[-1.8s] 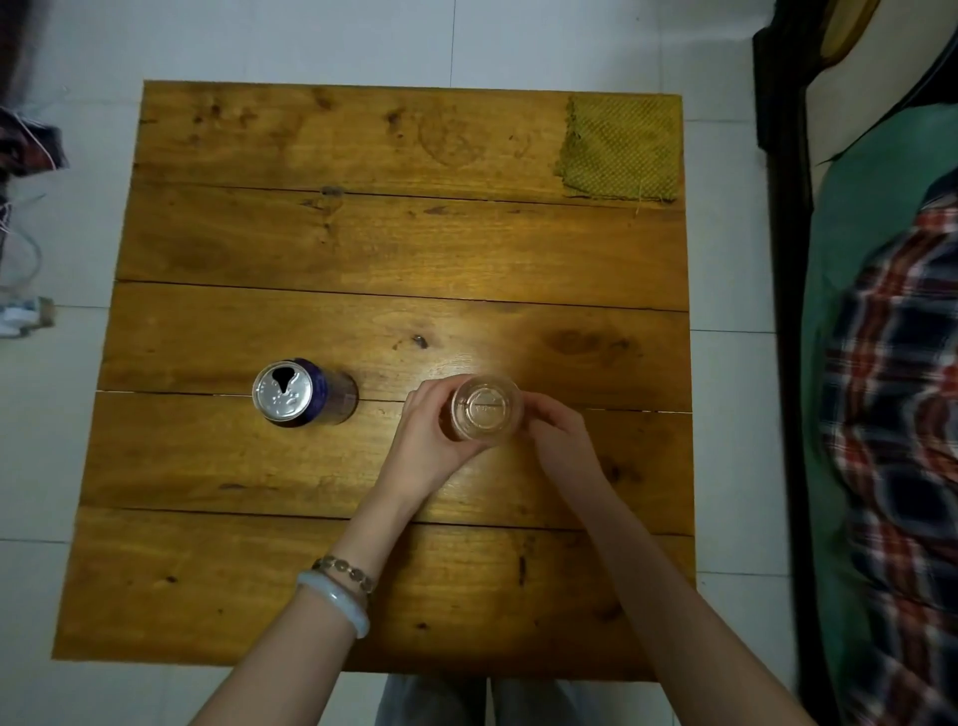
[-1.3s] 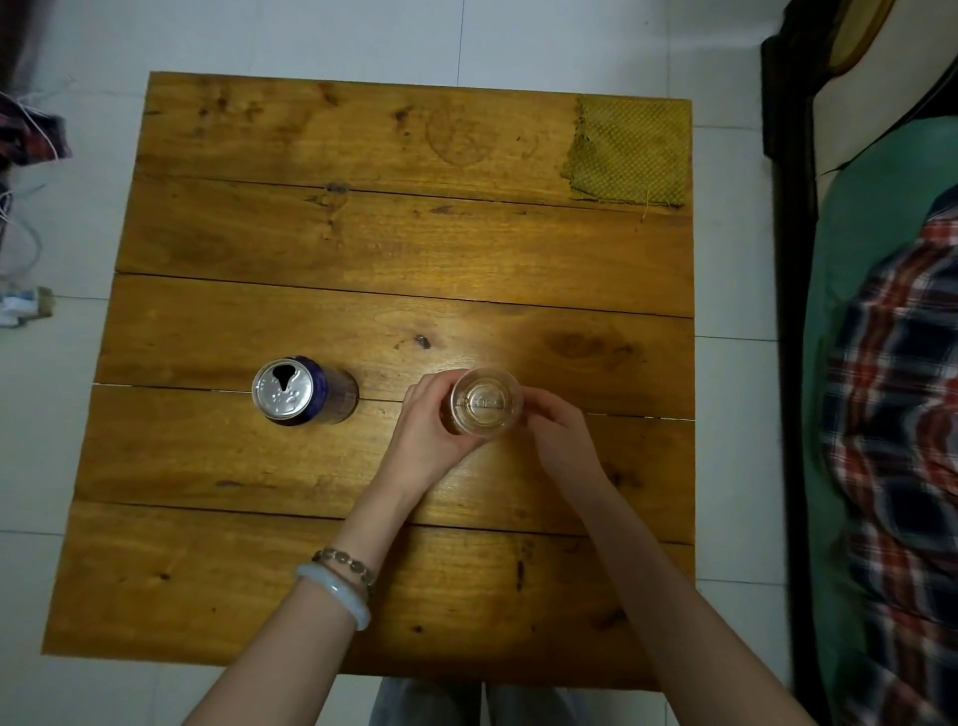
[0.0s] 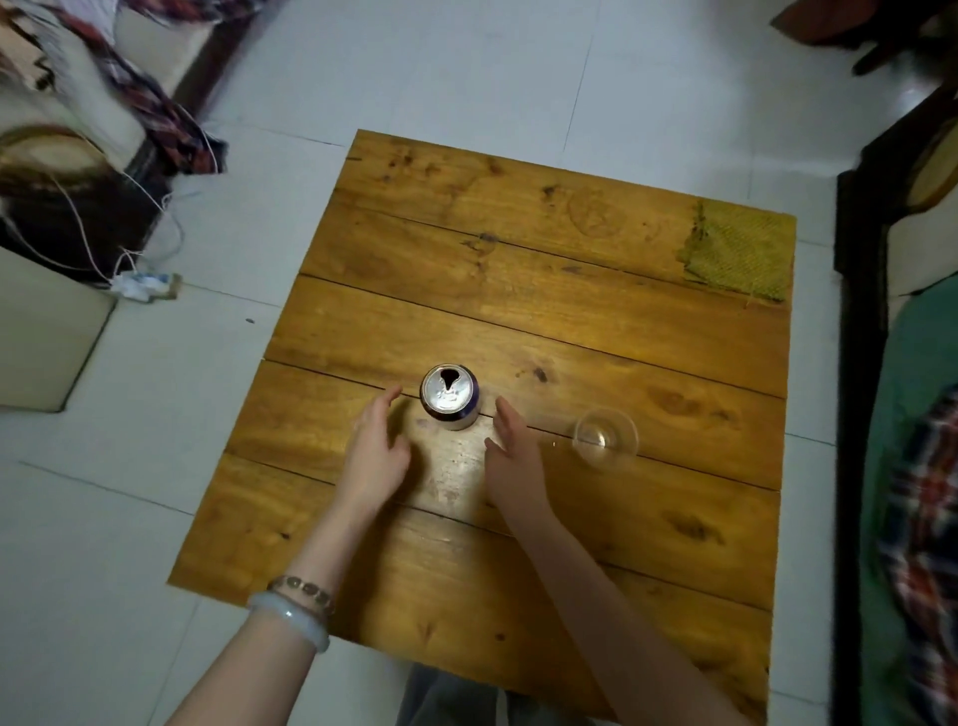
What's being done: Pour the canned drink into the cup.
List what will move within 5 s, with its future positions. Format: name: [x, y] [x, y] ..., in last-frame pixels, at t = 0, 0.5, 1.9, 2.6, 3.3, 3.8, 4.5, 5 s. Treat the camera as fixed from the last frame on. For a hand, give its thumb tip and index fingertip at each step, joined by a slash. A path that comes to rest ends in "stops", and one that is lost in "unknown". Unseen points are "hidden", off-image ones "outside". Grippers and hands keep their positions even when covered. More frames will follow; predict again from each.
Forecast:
blue Pepsi can: [451, 397] [452, 394] [716, 475] [672, 466] [673, 467] [674, 469] stops
left hand: [399, 438]/[399, 384] [445, 433]/[436, 375] [662, 529]/[687, 483] [612, 515]/[653, 486] [623, 519]/[657, 483] [628, 527]/[666, 491] stops
right hand: [492, 456]/[492, 402] [439, 433]/[474, 390] [681, 512]/[705, 430] [644, 502]/[666, 427] [650, 495]/[679, 422] [655, 499]/[679, 424] [657, 499]/[684, 420] [661, 501]/[688, 422]

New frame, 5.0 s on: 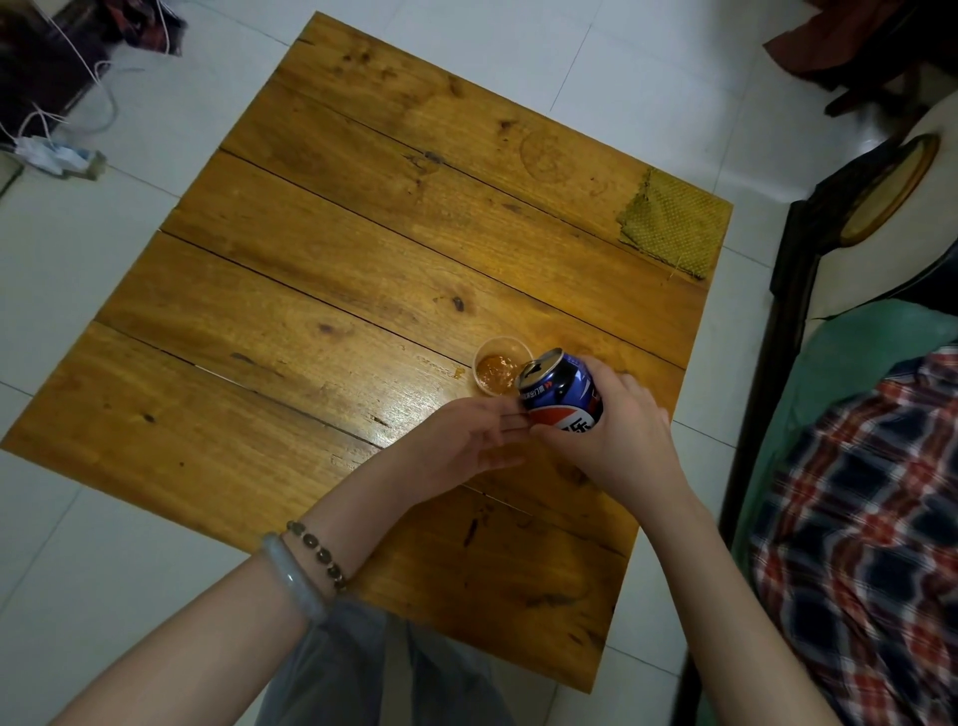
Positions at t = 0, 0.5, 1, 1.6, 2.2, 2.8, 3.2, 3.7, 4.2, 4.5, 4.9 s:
left hand: [500, 444]/[549, 413] [510, 448]/[555, 414] [518, 443]/[556, 412] [515, 441]/[554, 415] [518, 436]/[552, 416] [519, 431]/[556, 413] [519, 443]/[555, 418] [528, 445]/[554, 407] [529, 434]/[552, 401] stops

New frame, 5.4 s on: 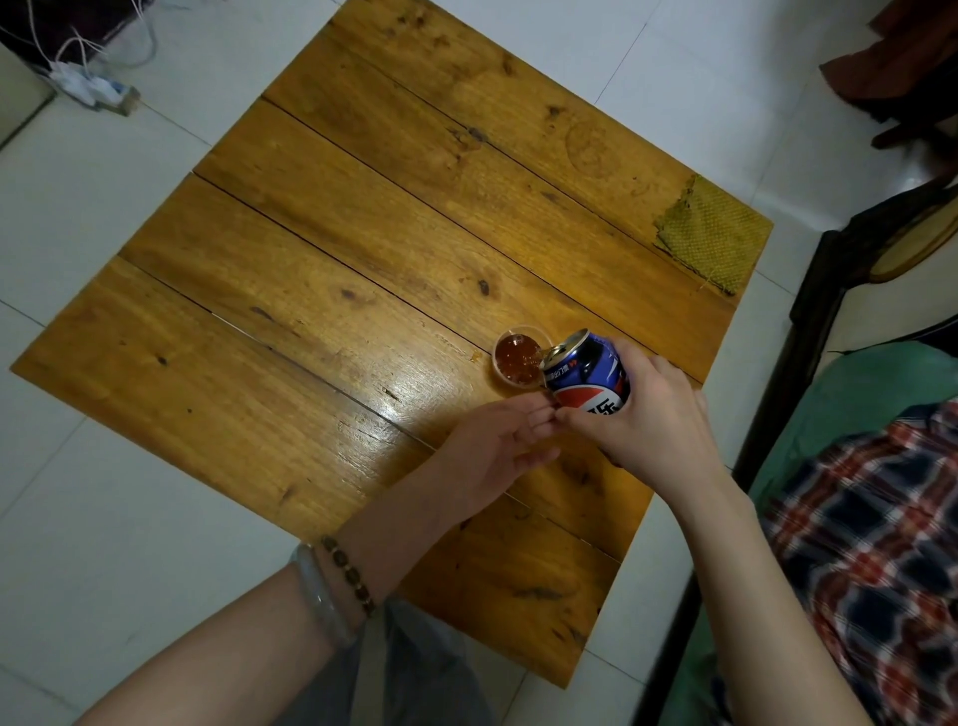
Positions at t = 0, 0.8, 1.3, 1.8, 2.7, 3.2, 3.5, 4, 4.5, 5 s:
blue Pepsi can: [585, 374] [582, 371] [571, 364] [571, 361] [577, 366] [567, 360] [517, 314] [426, 285] [421, 295] [421, 298]
left hand: [539, 429]/[571, 396] [546, 426]/[570, 396] [537, 408]/[554, 385] [530, 402]/[554, 384] [535, 403]/[558, 387] [518, 421]/[550, 372] [444, 394]/[484, 317] [360, 338]/[396, 274] [363, 339]/[395, 289] [428, 341]/[418, 271]
right hand: [557, 403]/[602, 333] [556, 402]/[601, 327] [546, 394]/[589, 319] [545, 391]/[591, 314] [551, 396]/[595, 322] [529, 399]/[573, 322] [471, 353]/[530, 270] [387, 314]/[432, 265] [387, 319]/[431, 275] [439, 363]/[449, 311]

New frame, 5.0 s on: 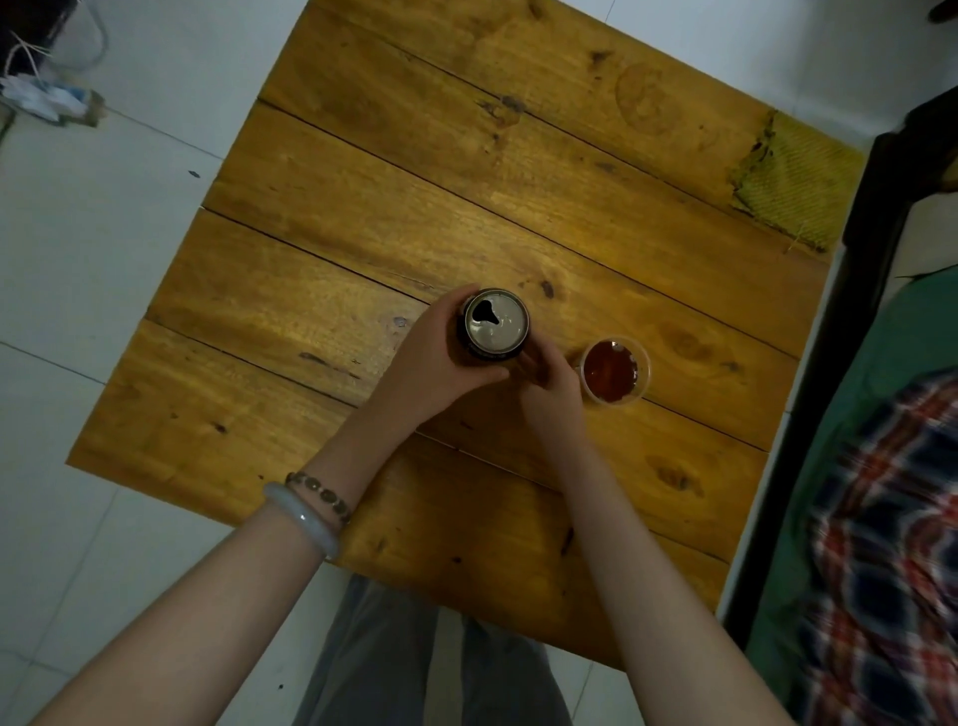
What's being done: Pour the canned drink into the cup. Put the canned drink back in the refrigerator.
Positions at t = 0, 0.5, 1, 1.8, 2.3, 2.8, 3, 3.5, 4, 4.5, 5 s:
blue Pepsi can: [494, 325] [469, 350] outside hidden hidden hidden hidden hidden hidden hidden hidden
left hand: [511, 374]/[483, 293] [499, 402]/[463, 317] outside/[104, 674] unknown
right hand: [517, 388]/[518, 327] [508, 409]/[495, 364] [423, 642]/[352, 611] unknown

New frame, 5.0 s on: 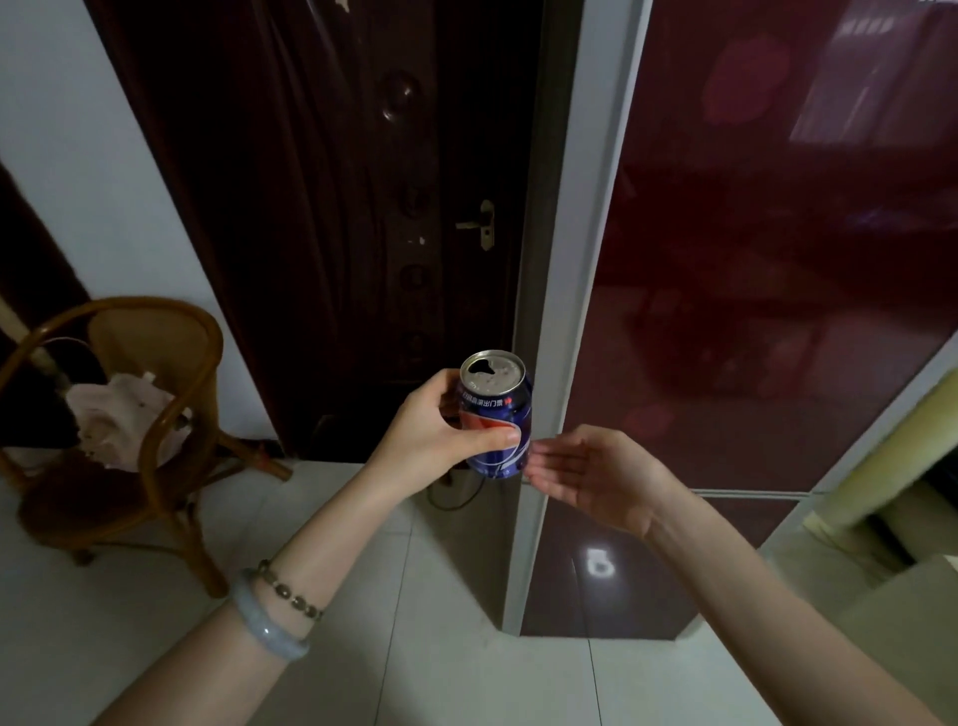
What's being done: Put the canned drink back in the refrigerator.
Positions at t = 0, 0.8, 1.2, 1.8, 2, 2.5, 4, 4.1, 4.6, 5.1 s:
blue Pepsi can: [494, 415] [452, 272] [457, 282] [445, 306] [480, 351] [742, 639] hidden hidden outside outside
dark red upper refrigerator door: [741, 247] [741, 247] [750, 233] [806, 236] [832, 286] outside outside outside outside outside
left hand: [517, 440]/[493, 382] [472, 304]/[469, 270] [476, 312]/[475, 279] [470, 342]/[466, 295] [508, 387]/[505, 330] [734, 635]/[713, 499] outside outside outside outside
right hand: [556, 448]/[528, 453] [538, 292]/[538, 288] [538, 307]/[554, 316] [585, 371]/[577, 370] [603, 418]/[614, 429] [933, 720]/[902, 632] outside outside outside outside

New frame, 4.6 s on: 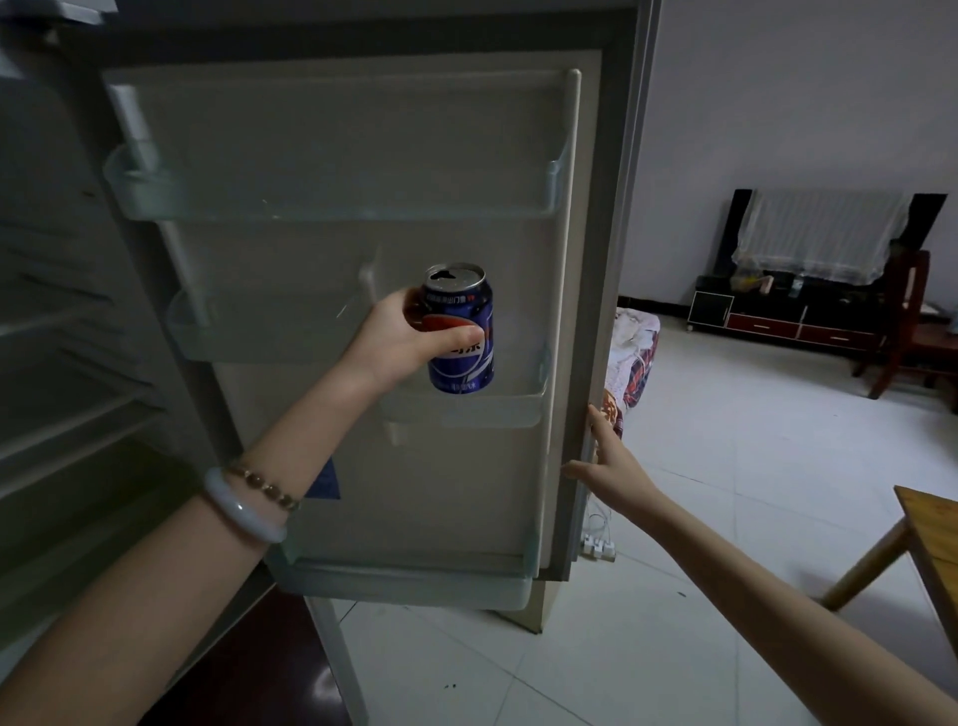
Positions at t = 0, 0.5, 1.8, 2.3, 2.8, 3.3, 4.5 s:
blue Pepsi can: [457, 328] [470, 345] [523, 383] [523, 383] [523, 383] hidden hidden
dark red upper refrigerator door: [389, 307] [389, 307] [389, 307] [389, 307] [374, 386] [182, 479] [25, 412]
left hand: [479, 338]/[459, 306] [486, 356]/[473, 333] [572, 439]/[539, 377] [532, 506]/[498, 438] [622, 679]/[544, 575] outside outside
right hand: [559, 463]/[586, 401] [563, 458]/[583, 399] [628, 480]/[627, 411] [662, 513]/[650, 428] [623, 596]/[584, 503] outside/[375, 721] outside

